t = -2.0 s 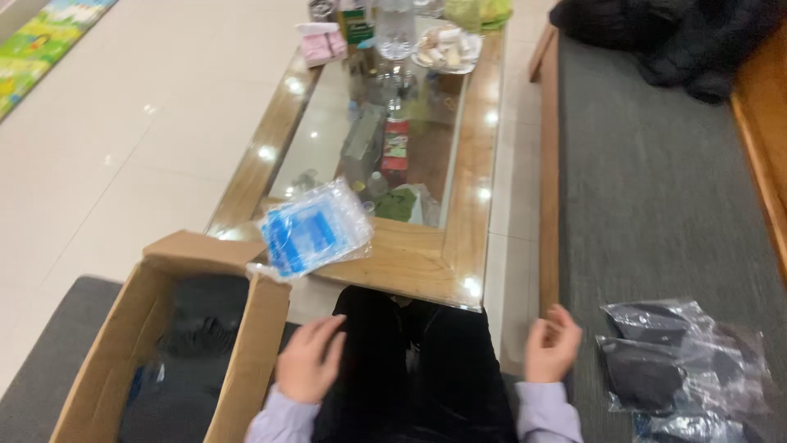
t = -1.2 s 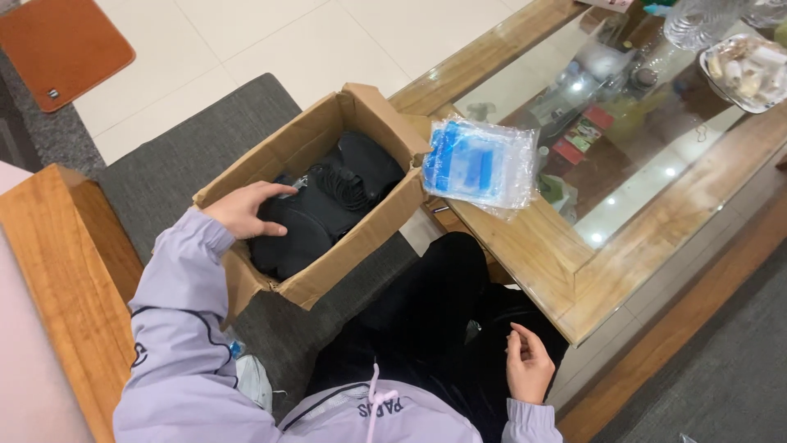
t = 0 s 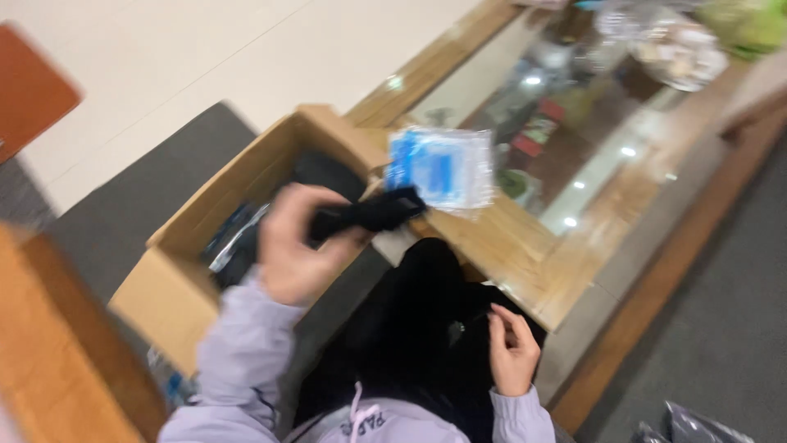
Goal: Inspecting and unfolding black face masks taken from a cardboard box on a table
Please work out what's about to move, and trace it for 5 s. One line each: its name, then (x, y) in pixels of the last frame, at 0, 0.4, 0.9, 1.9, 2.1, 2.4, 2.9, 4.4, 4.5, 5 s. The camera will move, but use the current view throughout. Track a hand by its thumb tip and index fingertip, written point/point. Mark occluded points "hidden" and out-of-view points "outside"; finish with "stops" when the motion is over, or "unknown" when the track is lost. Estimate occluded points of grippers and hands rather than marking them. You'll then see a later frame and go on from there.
stack of black face masks: (359, 214) (537, 277) (532, 272) (469, 254) (469, 254) (470, 257) (467, 255) stops
left hand: (364, 229)/(345, 204) (533, 285)/(557, 258) (523, 279)/(547, 246) (469, 274)/(469, 257) (469, 273)/(468, 260) stops
right hand: (495, 317)/(493, 307) (530, 291)/(554, 273) (523, 283)/(539, 269) (484, 283)/(516, 263) (485, 282)/(510, 263) (491, 283)/(505, 267) (497, 276)/(500, 276) (489, 275)/(508, 260) (491, 274)/(508, 261) (496, 270)/(501, 273)

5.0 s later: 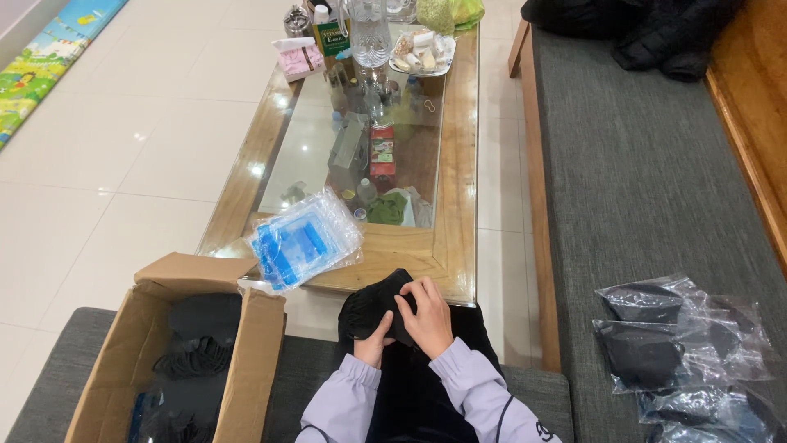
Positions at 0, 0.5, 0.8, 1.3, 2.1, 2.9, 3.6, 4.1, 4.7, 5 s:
stack of black face masks: (374, 305) (374, 309) (371, 304) (367, 301) (380, 286) (376, 296) (373, 293) stops
black face mask: hidden hidden hidden (387, 290) (445, 261) (452, 261) (452, 261) hidden hidden hidden
black face mask: hidden hidden hidden hidden hidden hidden (401, 281) (449, 261) (440, 255) (443, 252)
left hand: (391, 312)/(385, 303) (394, 315)/(387, 307) (394, 302)/(378, 304) (399, 319)/(384, 299) (402, 308)/(385, 283) (406, 310)/(391, 292) (397, 308)/(385, 290) (392, 307)/(378, 288) (392, 308)/(381, 286) (394, 307)/(387, 289)
right hand: (399, 297)/(405, 296) (399, 289)/(405, 288) (397, 304)/(397, 294) (407, 305)/(406, 298) (457, 279)/(465, 265) (393, 271)/(390, 264) (425, 290)/(427, 282) (466, 284)/(474, 276) (454, 281)/(465, 261) (422, 282)/(434, 255)

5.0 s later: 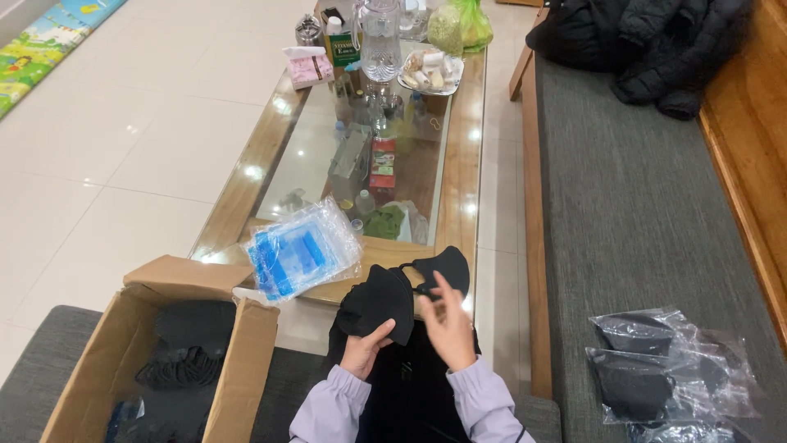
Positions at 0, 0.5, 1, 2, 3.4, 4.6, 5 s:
black face mask: hidden hidden hidden hidden hidden (394, 293) (424, 279)
right hand: (422, 300)/(435, 272) (406, 302)/(422, 266) (401, 293)/(399, 288) (458, 292)/(464, 288) (405, 313)/(421, 282) (405, 316)/(399, 308) (441, 297)/(446, 291)

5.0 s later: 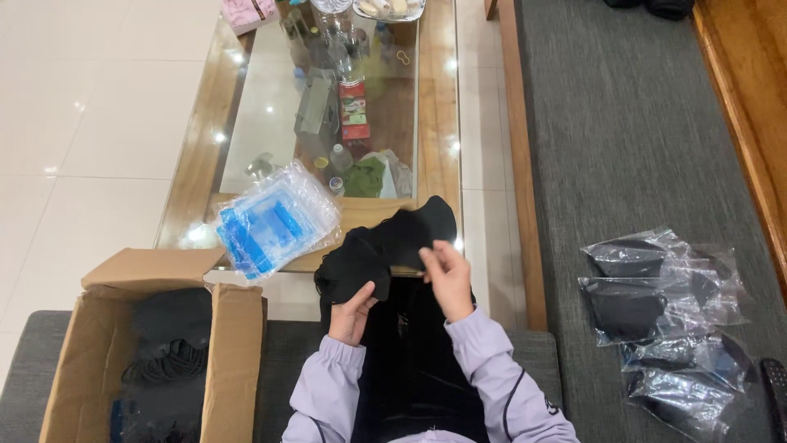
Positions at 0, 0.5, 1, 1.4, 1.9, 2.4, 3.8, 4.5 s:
stack of black face masks: (350, 269) (349, 269) (348, 265) (350, 266) (369, 270) (374, 283) (349, 273) (353, 271)
black face mask: (403, 237) (424, 229) (421, 227) (418, 220) (420, 215) (420, 215) hidden hidden
left hand: (375, 284)/(364, 270) (371, 285)/(360, 268) (370, 280)/(370, 272) (371, 282)/(366, 267) (387, 290)/(384, 275) (395, 300)/(384, 278) (368, 281)/(358, 273) (370, 284)/(365, 272)
right hand: (424, 253)/(428, 246) (441, 244)/(449, 235) (440, 241)/(454, 223) (437, 236)/(449, 217) (398, 274)/(400, 240) (397, 255)/(394, 244) (437, 244)/(441, 240) (443, 243)/(451, 230)

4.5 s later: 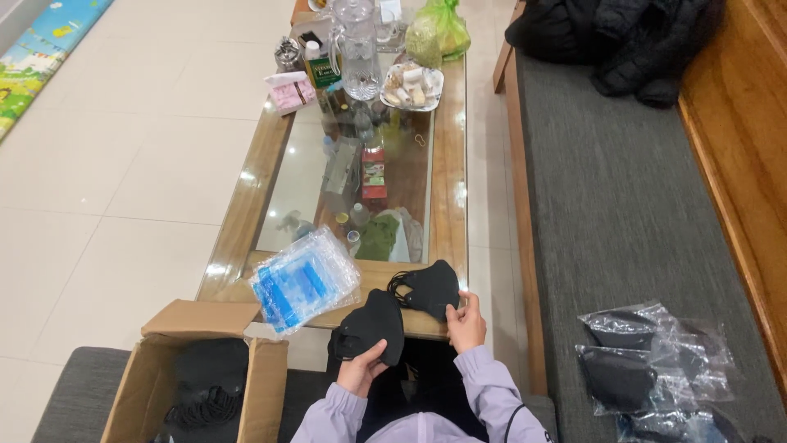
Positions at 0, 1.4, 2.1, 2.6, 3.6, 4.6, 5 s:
stack of black face masks: (370, 329) (395, 344) (395, 347) (386, 338) (361, 326) (383, 331) (388, 335)
left hand: (385, 342)/(380, 329) (410, 357)/(402, 334) (412, 359)/(408, 341) (404, 350)/(396, 330) (381, 338)/(367, 329) (398, 350)/(392, 331) (401, 353)/(396, 333)
right hand: (450, 306)/(458, 294) (410, 316)/(413, 307) (413, 311)/(408, 307) (407, 323)/(406, 309) (445, 301)/(445, 303) (414, 315)/(423, 289) (408, 324)/(410, 294)

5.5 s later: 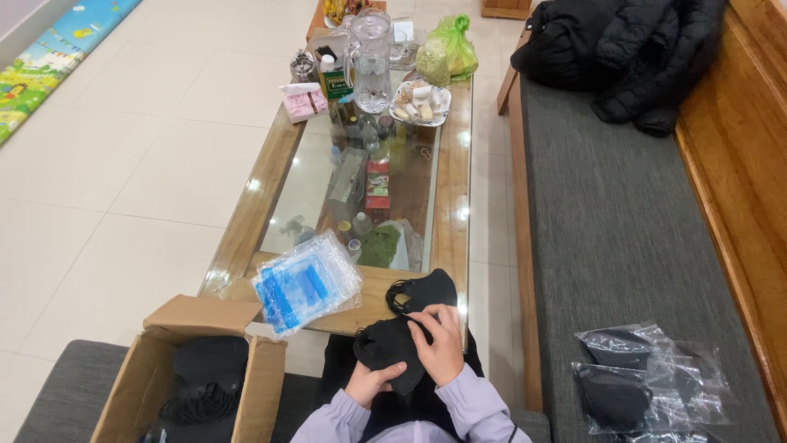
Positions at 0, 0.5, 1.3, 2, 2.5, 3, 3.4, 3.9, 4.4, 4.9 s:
stack of black face masks: (387, 349) (368, 338) (359, 336) (373, 333) (385, 336) (392, 347) (387, 346) (368, 338) (356, 332) (361, 332)
black face mask: hidden (386, 324) (428, 296) (428, 296) (430, 294) (430, 294) (430, 294) (430, 294) hidden hidden
black face mask: hidden hidden hidden hidden hidden hidden hidden (389, 325) (429, 296) (426, 296)
left hand: (405, 364)/(397, 343) (389, 348)/(382, 334) (378, 345)/(363, 335) (388, 348)/(378, 330) (398, 350)/(392, 333) (408, 361)/(400, 340) (404, 357)/(394, 339) (392, 353)/(382, 332) (377, 339)/(369, 342) (377, 347)/(368, 333)
right hand: (412, 322)/(409, 316) (398, 341)/(393, 335) (444, 311)/(446, 305) (442, 308)/(445, 296) (403, 333)/(410, 303) (413, 324)/(409, 312) (409, 327)/(411, 328) (402, 337)/(401, 329) (443, 309)/(446, 307) (441, 308)/(454, 289)

